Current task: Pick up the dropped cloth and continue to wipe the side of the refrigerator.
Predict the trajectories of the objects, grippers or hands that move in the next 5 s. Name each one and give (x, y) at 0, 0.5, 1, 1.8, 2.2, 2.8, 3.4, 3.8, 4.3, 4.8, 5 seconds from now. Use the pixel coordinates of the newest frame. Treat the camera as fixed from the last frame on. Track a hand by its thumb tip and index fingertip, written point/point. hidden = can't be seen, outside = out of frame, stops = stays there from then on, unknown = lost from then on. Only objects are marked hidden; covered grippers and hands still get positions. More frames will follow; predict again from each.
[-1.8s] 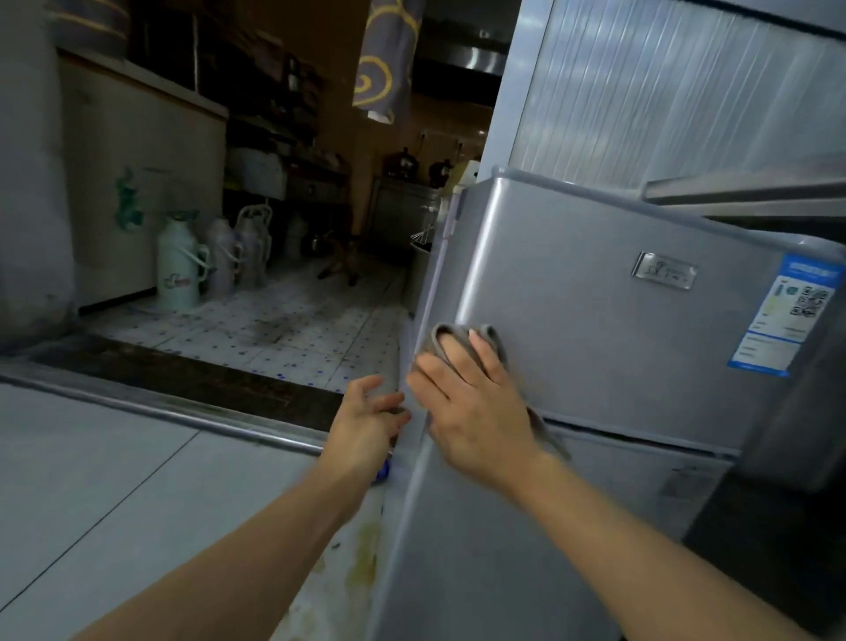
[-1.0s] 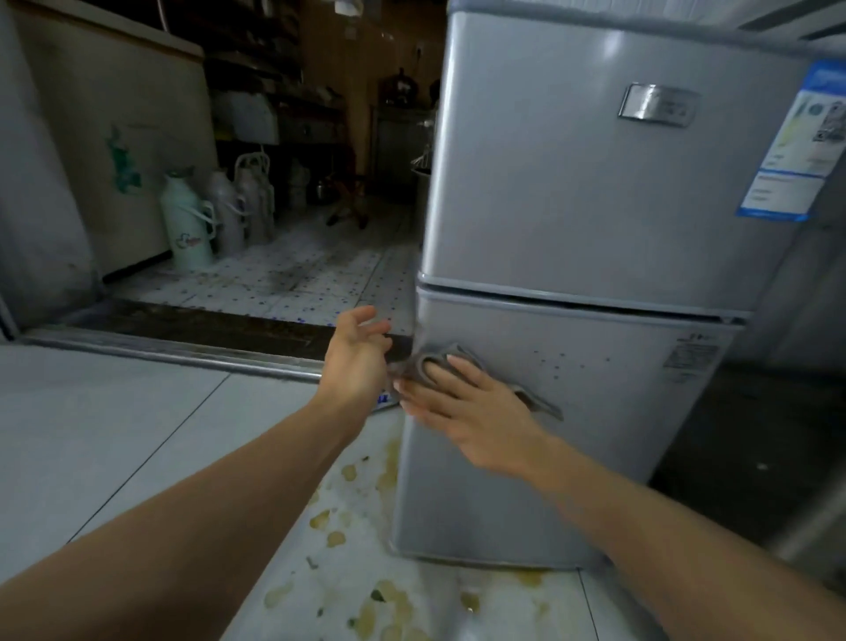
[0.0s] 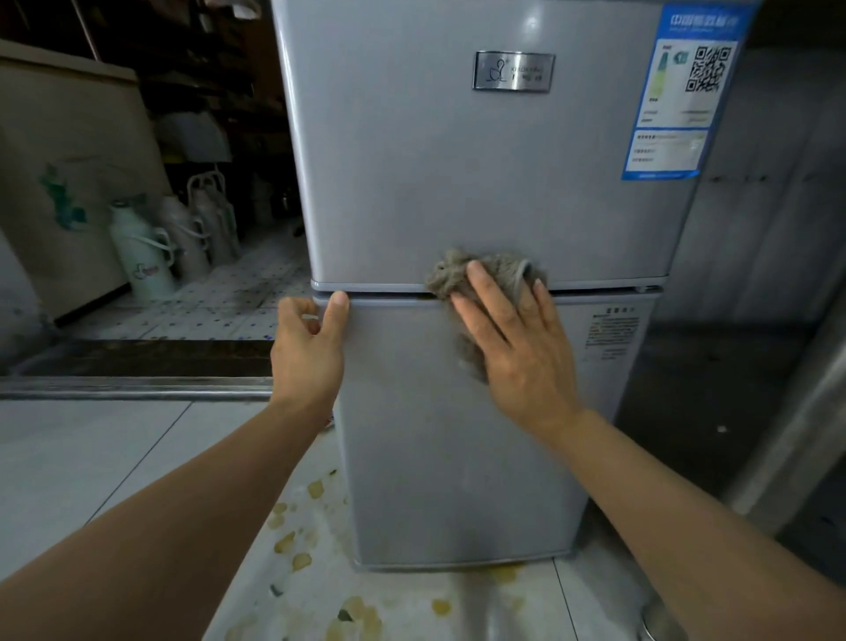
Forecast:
grey-brown cleaning cloth: (486, 284) (409, 295) (427, 295) (617, 356) (624, 322) (522, 379) (460, 375) (377, 306) (376, 450) (398, 467) (410, 441)
left hand: (335, 287)/(325, 307) (337, 288)/(326, 308) (338, 286)/(325, 310) (336, 289)/(331, 314) (331, 291)/(330, 317) (330, 289)/(329, 313) (304, 373)/(340, 375) (300, 402)/(328, 389) (287, 438)/(315, 431) (302, 438)/(333, 435) (332, 440)/(348, 436)
right hand: (477, 322)/(460, 282) (404, 344)/(378, 288) (416, 342)/(397, 293) (596, 364)/(644, 326) (602, 333)/(646, 298) (481, 416)/(485, 374) (436, 418)/(414, 377) (380, 359)/(335, 313) (381, 489)/(342, 466) (415, 490)/(362, 480) (430, 470)/(379, 455)

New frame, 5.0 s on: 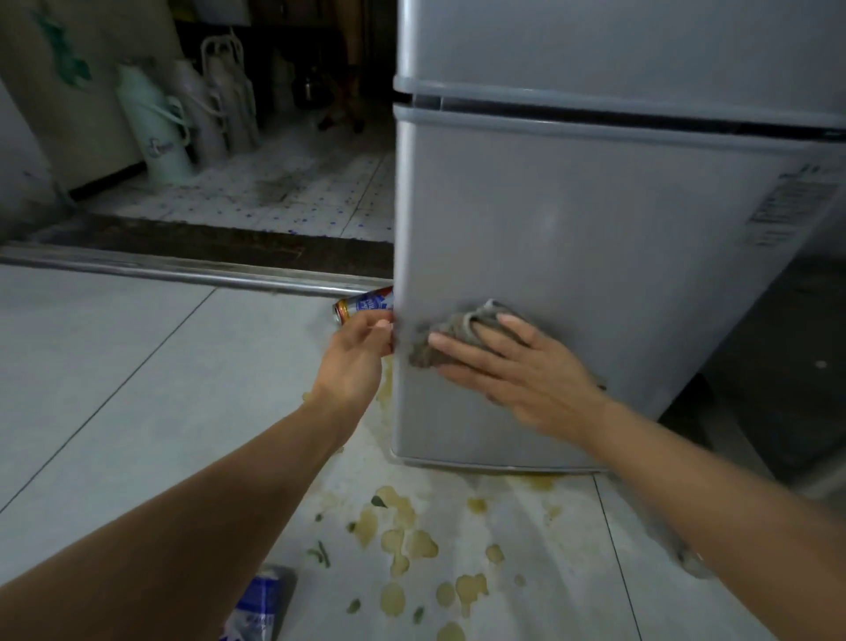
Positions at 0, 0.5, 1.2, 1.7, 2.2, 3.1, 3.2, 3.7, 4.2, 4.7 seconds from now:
grey-brown cleaning cloth: (473, 333) (523, 380) (639, 348) (687, 346) (781, 226) (641, 356) (605, 376) (547, 386) (472, 379) (432, 387)
left hand: (385, 320)/(403, 318) (423, 319)/(399, 313) (425, 324)/(397, 322) (428, 330)/(403, 327) (422, 333)/(401, 328) (408, 371)/(401, 376) (407, 373)/(399, 378) (406, 375)/(401, 388) (381, 389)/(399, 391) (350, 388)/(374, 396)
right hand: (492, 367)/(437, 344) (542, 410)/(485, 390) (595, 369)/(613, 327) (666, 338)/(729, 322) (749, 239)/outside (596, 357)/(657, 332) (551, 392)/(583, 359) (561, 412)/(508, 388) (483, 405)/(435, 388) (435, 423)/(396, 401)

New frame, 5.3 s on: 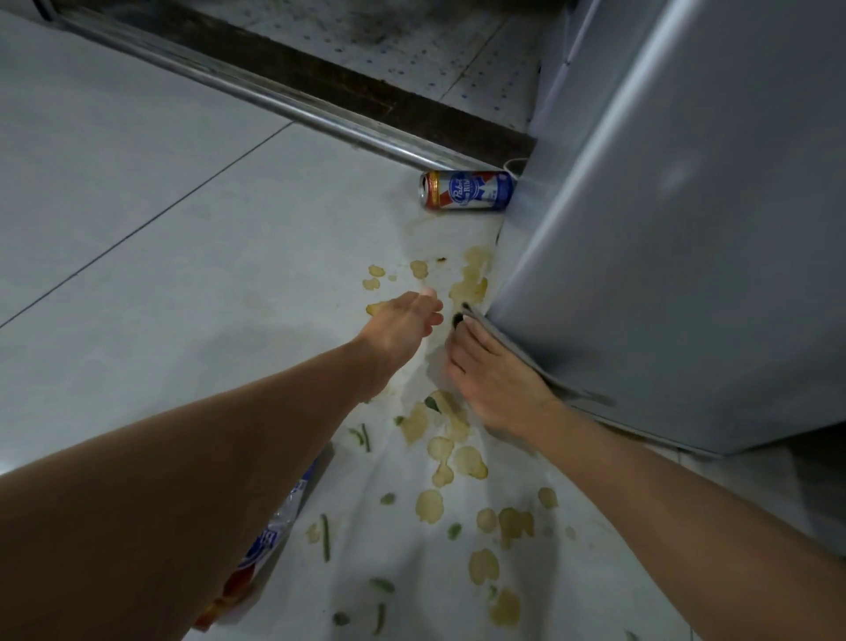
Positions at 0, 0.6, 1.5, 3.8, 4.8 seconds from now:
grey-brown cleaning cloth: (500, 340) (599, 402) (604, 391) (480, 381) outside
left hand: (428, 287)/(445, 303) (523, 320)/(500, 300) (517, 318)/(491, 297) (493, 310)/(488, 302) outside
right hand: (466, 372)/(459, 336) (581, 434)/(527, 411) (603, 426)/(549, 398) (497, 381)/(500, 390) outside

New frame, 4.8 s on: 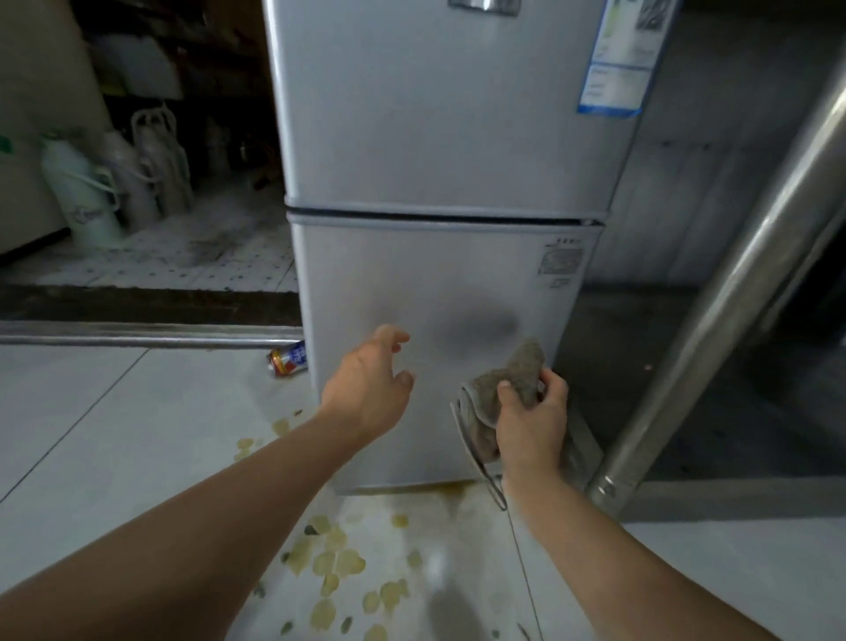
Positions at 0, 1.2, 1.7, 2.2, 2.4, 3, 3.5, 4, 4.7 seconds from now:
grey-brown cleaning cloth: (496, 400) (629, 50) (598, 160) (570, 248) (567, 260) (525, 410) (506, 477) (517, 502) (495, 454)
left hand: (410, 365)/(404, 329) (563, 30)/outside (564, 54)/outside (505, 251)/(552, 190) (489, 267)/(542, 217) (490, 364)/(520, 344) (461, 425)/(492, 407) (424, 474)/(469, 442) (353, 446)/(415, 380)
right hand: (502, 380)/(530, 362) outside (643, 103)/(636, 103) (596, 217)/(611, 201) (593, 234)/(605, 221) (549, 381)/(551, 366) (529, 446)/(529, 436) (523, 463)/(532, 466) (495, 410)/(504, 404)

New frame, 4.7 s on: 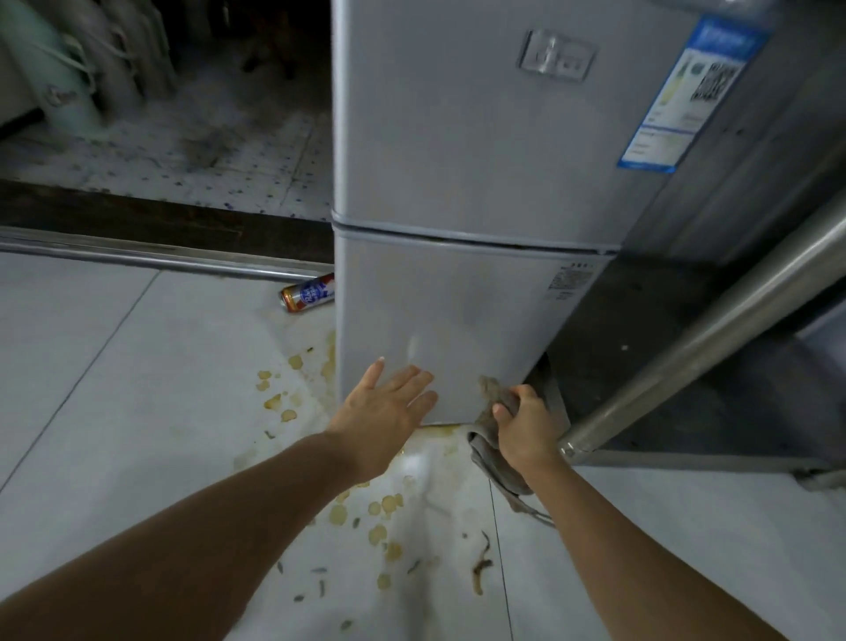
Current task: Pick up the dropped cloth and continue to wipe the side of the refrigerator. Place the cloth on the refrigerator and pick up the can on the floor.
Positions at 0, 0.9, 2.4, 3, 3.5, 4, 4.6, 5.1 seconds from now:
grey-brown cleaning cloth: (492, 436) outside outside stops
crushed blue and silver beer can: hidden (220, 563) (220, 563) (220, 563) (220, 563) (224, 547) (204, 419) (214, 206)
left hand: (385, 424)/(437, 375) outside outside (65, 317)/(109, 258) (102, 435)/(153, 390) (142, 500)/(181, 459) (89, 365)/(134, 331) (104, 152)/(147, 134)
right hand: (497, 400)/(504, 392) outside (101, 152)/(225, 117) (162, 382)/(241, 349) (149, 515)/(232, 503) (171, 563)/(262, 540) (154, 439)/(218, 424) (169, 210)/(223, 216)

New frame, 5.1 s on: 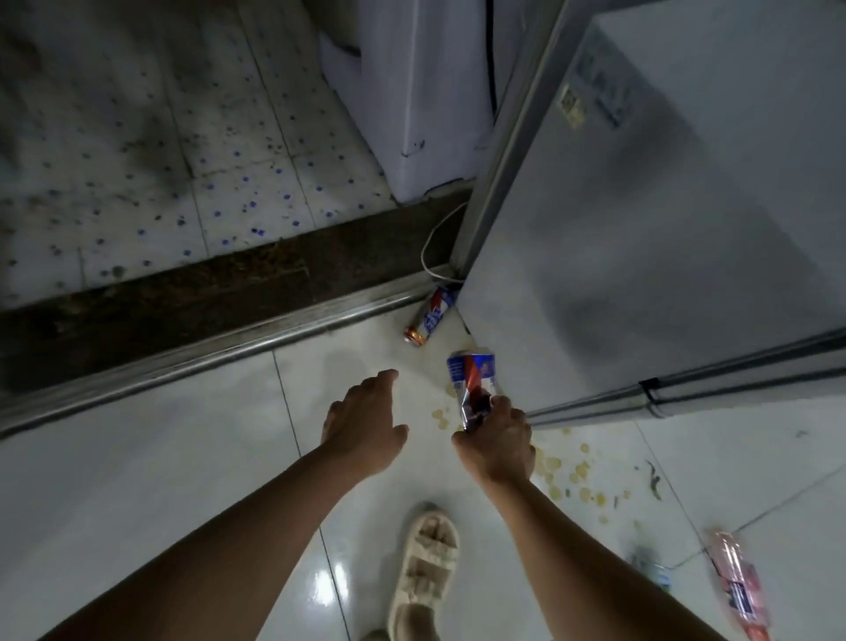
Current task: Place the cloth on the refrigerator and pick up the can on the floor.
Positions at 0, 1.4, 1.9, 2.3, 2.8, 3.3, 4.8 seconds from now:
crushed blue and silver beer can: (475, 393) (452, 363) (458, 325) (574, 323) hidden hidden hidden
intact blue and silver beer can: (431, 315) (433, 316) (401, 291) (472, 241) outside hidden hidden
left hand: (408, 420)/(395, 362) (429, 336)/(413, 310) (391, 309)/(373, 278) (444, 255)/(437, 200) outside unknown
right hand: (467, 429)/(494, 402) (430, 369)/(466, 367) (429, 335)/(469, 340) (522, 325)/(592, 358) unknown

